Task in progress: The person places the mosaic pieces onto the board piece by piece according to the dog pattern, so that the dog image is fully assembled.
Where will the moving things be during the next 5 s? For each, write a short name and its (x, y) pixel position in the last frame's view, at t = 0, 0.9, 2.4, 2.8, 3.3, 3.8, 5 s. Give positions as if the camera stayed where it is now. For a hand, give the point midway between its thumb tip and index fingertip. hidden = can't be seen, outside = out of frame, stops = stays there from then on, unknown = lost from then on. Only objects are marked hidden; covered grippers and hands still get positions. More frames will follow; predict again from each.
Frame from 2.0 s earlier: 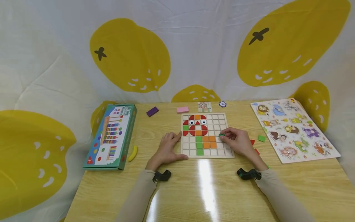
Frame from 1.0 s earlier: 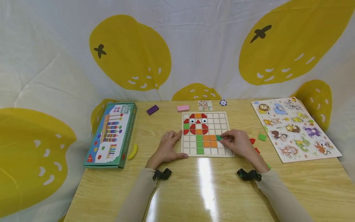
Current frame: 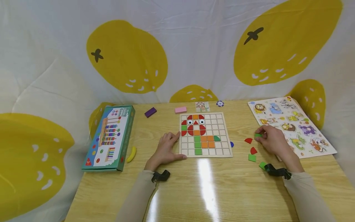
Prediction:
green square tile: (258, 135) (218, 144) stops
green square tile: (262, 165) (262, 165) (244, 151) (223, 148) (219, 150) stops
right hand: (257, 136) (219, 146) (245, 150) (224, 148) (221, 152) (220, 153) (226, 142)

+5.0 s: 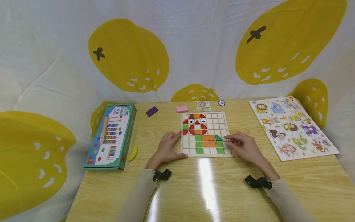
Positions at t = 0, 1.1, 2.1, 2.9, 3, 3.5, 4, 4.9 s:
green square tile: (253, 157) (253, 157) hidden (254, 157) (253, 158) (247, 154) (220, 124) (210, 126)
red quarter-circle tile: hidden (230, 120) (209, 121) stops
right hand: (227, 141) (231, 120) (210, 120) (256, 161) (255, 162) (246, 154) (222, 123) (212, 126)

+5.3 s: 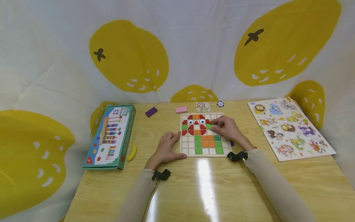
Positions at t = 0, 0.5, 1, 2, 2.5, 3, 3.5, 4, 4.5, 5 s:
red quarter-circle tile: (253, 149) (253, 149) (253, 148) (225, 128) (210, 131) stops
small blue semicircle tile: (232, 144) (232, 144) (232, 144) (232, 144) (232, 144) (232, 144) (232, 144) (233, 141) (231, 135) (223, 138)
right hand: (211, 126) (223, 128) (253, 150) (227, 129) (211, 132) (211, 132) (233, 138) (232, 143) (233, 136) (225, 138)

